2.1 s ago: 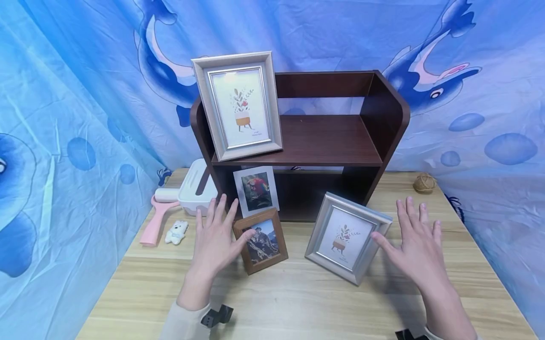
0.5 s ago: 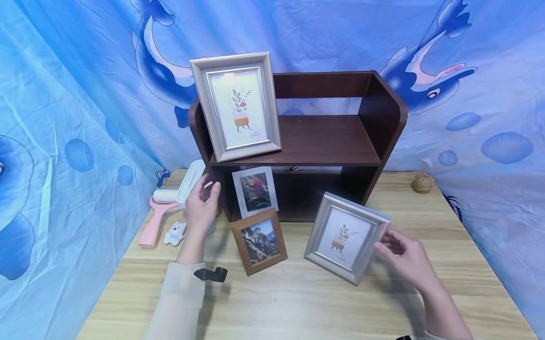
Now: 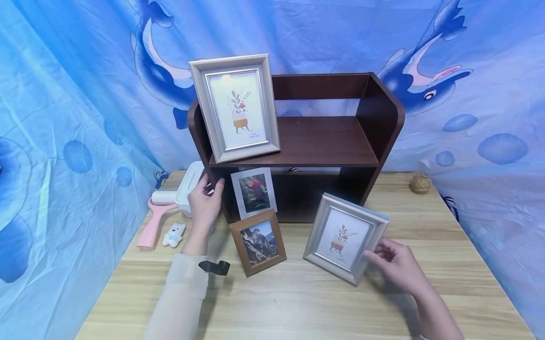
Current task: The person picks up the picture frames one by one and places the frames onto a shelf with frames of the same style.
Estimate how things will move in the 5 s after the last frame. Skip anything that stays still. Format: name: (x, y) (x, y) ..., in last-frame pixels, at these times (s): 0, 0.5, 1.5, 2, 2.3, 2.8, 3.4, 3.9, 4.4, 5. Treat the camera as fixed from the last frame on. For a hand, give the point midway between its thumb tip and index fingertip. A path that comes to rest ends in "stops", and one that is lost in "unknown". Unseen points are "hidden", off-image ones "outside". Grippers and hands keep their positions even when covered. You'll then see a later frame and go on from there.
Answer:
silver picture frame with plant print: (343, 239) (343, 239) (345, 232) (350, 225) (354, 219) (362, 208) (372, 191) (378, 171) (383, 149) (371, 126)
right hand: (363, 251) (361, 251) (365, 247) (371, 242) (377, 236) (389, 231) (403, 215) (411, 192) (413, 170) (398, 144)

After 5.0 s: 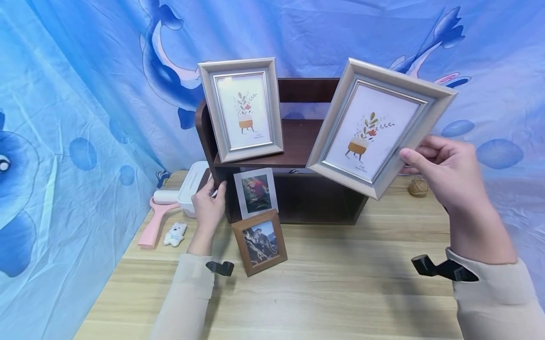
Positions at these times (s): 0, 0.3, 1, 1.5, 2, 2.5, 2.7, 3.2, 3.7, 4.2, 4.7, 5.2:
silver picture frame with plant print: (375, 128) (368, 121) (359, 113) (352, 111) stops
right hand: (400, 146) (391, 134) (383, 119) (375, 113) (368, 111) (367, 120) (363, 132) (366, 137) (367, 144) (374, 155) (377, 170) (378, 186)

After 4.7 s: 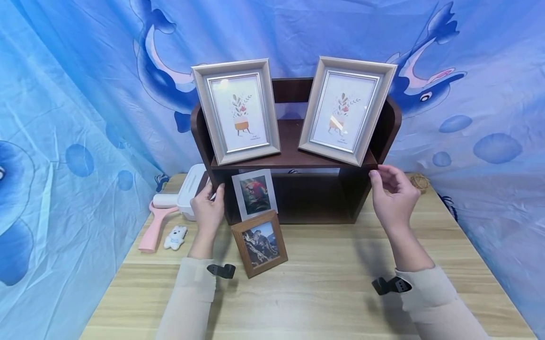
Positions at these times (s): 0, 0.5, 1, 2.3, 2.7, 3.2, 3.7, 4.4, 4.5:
left hand: (214, 181) (214, 181) (214, 182) (214, 207) (217, 215) (217, 222) (222, 232) (241, 251) (242, 252)
right hand: (374, 169) (375, 184) (375, 190) (359, 189) stops

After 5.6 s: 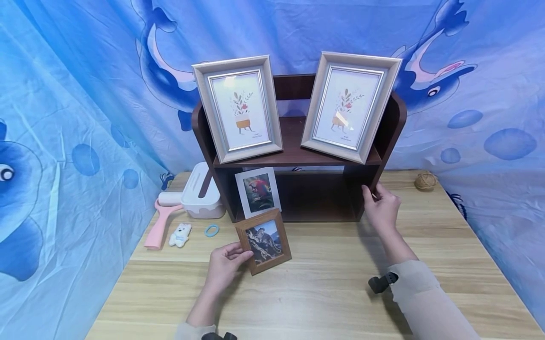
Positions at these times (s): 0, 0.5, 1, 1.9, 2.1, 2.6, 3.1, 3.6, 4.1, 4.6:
small brown wooden picture frame: (263, 242) (270, 242) (278, 232) (291, 218) (294, 215) (299, 207) (307, 203) (316, 198) (321, 196) (327, 193)
left hand: (244, 252) (249, 249) (257, 239) (271, 223) (272, 217) (278, 209) (285, 202) (293, 196) (300, 194) (307, 190)

